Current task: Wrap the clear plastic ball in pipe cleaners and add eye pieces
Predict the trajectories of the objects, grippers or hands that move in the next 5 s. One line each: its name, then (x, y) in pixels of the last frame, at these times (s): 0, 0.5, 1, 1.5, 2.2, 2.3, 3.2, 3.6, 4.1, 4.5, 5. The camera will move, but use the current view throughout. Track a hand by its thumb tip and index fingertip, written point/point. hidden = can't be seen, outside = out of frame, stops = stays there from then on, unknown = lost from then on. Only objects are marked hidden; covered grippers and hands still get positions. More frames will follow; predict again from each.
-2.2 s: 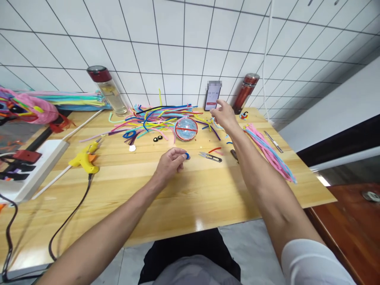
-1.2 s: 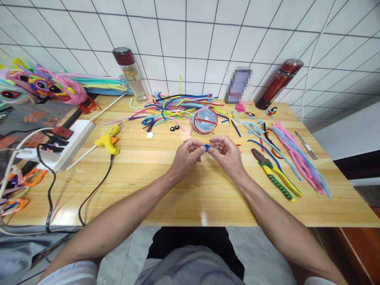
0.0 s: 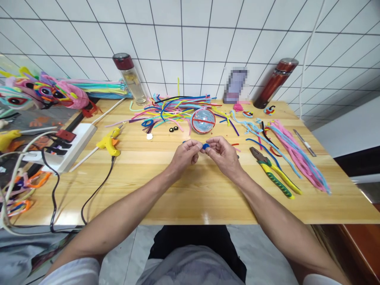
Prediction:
blue round eye piece: (205, 146) (206, 147) (207, 148) (206, 147) (207, 148) (207, 148) (191, 142) (175, 144) stops
left hand: (203, 145)/(201, 148) (205, 147)/(201, 152) (206, 148)/(201, 150) (207, 149)/(202, 149) (205, 149)/(202, 149) (205, 149)/(202, 150) (191, 140)/(188, 143) (170, 145)/(171, 145) (174, 146)/(177, 144) (173, 147)/(176, 143) (174, 149)/(177, 148)
right hand: (205, 149)/(207, 143) (204, 149)/(206, 147) (203, 149)/(206, 147) (205, 150)/(207, 146) (207, 151)/(207, 146) (206, 151)/(207, 146) (210, 144)/(210, 138) (208, 146)/(208, 140) (205, 150)/(203, 148) (204, 153)/(201, 150) (192, 152)/(188, 143)

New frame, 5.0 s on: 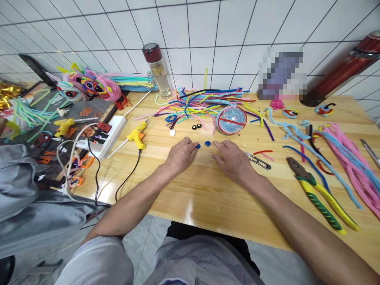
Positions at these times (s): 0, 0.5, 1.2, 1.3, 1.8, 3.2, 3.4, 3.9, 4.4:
blue round eye piece: (198, 146) (199, 146) (195, 145) (196, 145) (193, 141) (188, 135) stops
blue round eye piece: (208, 143) (206, 144) (203, 145) (203, 145) (200, 142) (194, 135) stops
left hand: (196, 148)/(198, 147) (199, 153)/(198, 146) (195, 147)/(195, 141) (195, 148)/(195, 144) (188, 143)/(192, 141) (202, 158)/(201, 138) (203, 156)/(202, 140) (212, 162)/(215, 149) (214, 161)/(214, 149)
right hand: (215, 154)/(211, 143) (210, 151)/(207, 143) (207, 147)/(205, 141) (206, 148)/(203, 142) (210, 144)/(206, 142) (233, 164)/(225, 161) (232, 166)/(222, 164) (273, 156)/(262, 148) (257, 161)/(256, 158)

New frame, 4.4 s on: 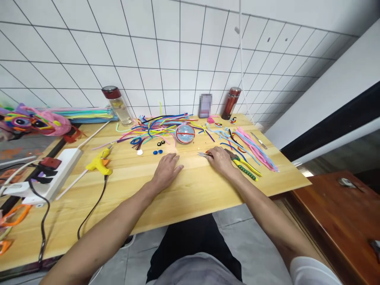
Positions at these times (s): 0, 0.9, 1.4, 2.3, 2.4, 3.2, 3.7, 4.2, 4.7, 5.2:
small black thread snips: (206, 155) (210, 150) (213, 147) hidden hidden (208, 137) (209, 140) (210, 142) (212, 140) (215, 138)
left hand: (180, 164)/(179, 156) (182, 164)/(182, 155) (145, 228)/(148, 230) (230, 220)/(230, 218) (229, 215)/(229, 214) (223, 210)/(221, 210) stops
right hand: (209, 155)/(208, 154) (201, 147)/(200, 146) (218, 159)/(216, 162) (209, 147)/(206, 144) (206, 144)/(203, 143) (210, 139)/(207, 139) (207, 142)/(205, 143) (211, 142)/(209, 144) (216, 141)/(214, 142) (218, 139)/(216, 140)

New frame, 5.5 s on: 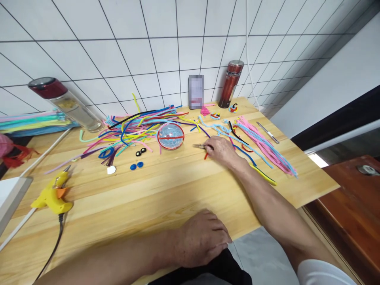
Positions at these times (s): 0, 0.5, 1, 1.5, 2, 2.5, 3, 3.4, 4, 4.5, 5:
small black thread snips: (202, 146) (198, 155) (202, 145) (196, 150) (194, 149) (193, 153) (188, 151) (202, 148) (206, 146) (207, 157) (207, 144)
left hand: (226, 247)/(228, 246) (226, 248)/(228, 248) (226, 247)/(228, 246) (228, 248)/(228, 246) (229, 248)/(227, 246) (212, 208)/(213, 212) stops
right hand: (209, 145)/(206, 146) (207, 152)/(203, 154) (206, 149)/(203, 149) (198, 151)/(196, 148) (196, 152)/(193, 149) (196, 153)/(191, 149) (190, 152)/(185, 148) (204, 149)/(201, 146) (206, 150)/(206, 149) (209, 157)/(209, 156) (208, 147)/(209, 147)

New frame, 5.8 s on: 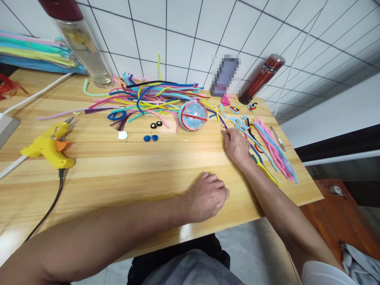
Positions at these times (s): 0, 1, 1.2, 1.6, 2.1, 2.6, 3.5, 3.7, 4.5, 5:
small black thread snips: (225, 133) (182, 144) (179, 146) (226, 144) (204, 170) (179, 173) (167, 159) (182, 147) (190, 141) (210, 136)
left hand: (224, 198)/(223, 199) (230, 220)/(229, 221) (223, 221)/(224, 224) (218, 247)/(211, 256) (213, 260)/(208, 272) (215, 249)/(211, 259) (211, 252)/(208, 265) (209, 252)/(205, 264) (211, 248)/(207, 254) (208, 248)/(207, 256)
right hand: (224, 137)/(223, 136) (185, 144)/(182, 144) (181, 147)/(178, 147) (222, 148)/(223, 149) (199, 177)/(197, 179) (180, 166)/(177, 166) (167, 162)/(166, 163) (183, 150)/(181, 152) (192, 145)/(188, 146) (208, 139)/(205, 140)

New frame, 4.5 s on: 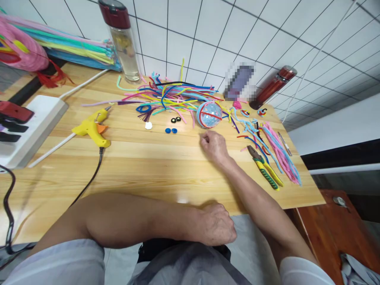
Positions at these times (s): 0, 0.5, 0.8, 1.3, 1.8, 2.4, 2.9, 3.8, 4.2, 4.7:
small black thread snips: (204, 138) (222, 135) (227, 130) (221, 132) (223, 142) (233, 135) (236, 138) (238, 138) (230, 157) (217, 165)
right hand: (206, 141)/(202, 142) (220, 137)/(217, 138) (222, 136)/(220, 137) (220, 133)/(219, 134) (224, 140)/(224, 142) (229, 141)/(228, 143) (231, 143)/(230, 144) (238, 144)/(236, 145) (229, 162)/(226, 165) (220, 162)/(218, 165)

